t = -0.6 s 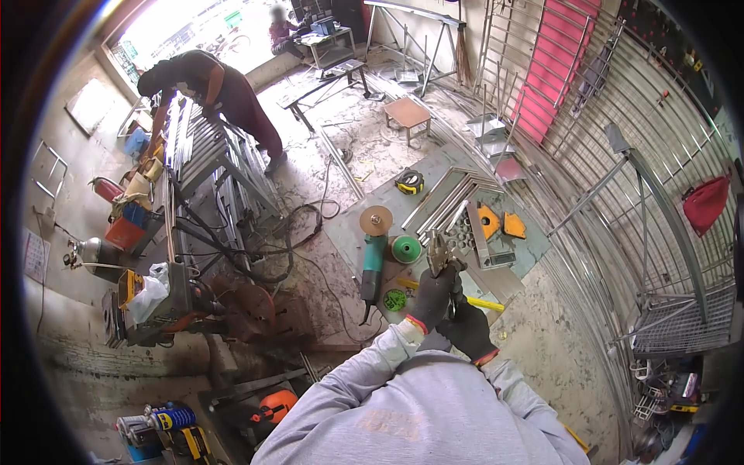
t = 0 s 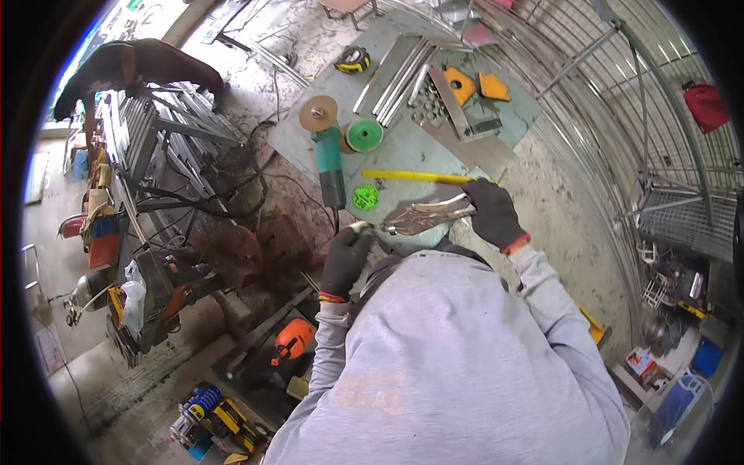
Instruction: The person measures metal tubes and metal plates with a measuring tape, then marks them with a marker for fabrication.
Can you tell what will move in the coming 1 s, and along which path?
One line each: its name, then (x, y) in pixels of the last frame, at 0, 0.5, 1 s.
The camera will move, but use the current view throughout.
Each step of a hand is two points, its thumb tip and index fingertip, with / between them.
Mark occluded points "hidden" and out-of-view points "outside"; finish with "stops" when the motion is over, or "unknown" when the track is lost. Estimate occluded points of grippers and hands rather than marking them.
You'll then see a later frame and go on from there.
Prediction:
metal locking pliers: (430, 214) (424, 213) (436, 199)
left hand: (377, 240)/(377, 233) (343, 176)/(314, 171) (341, 174)/(330, 177)
right hand: (475, 203)/(466, 187) (455, 184)/(444, 172) (463, 181)/(462, 152)

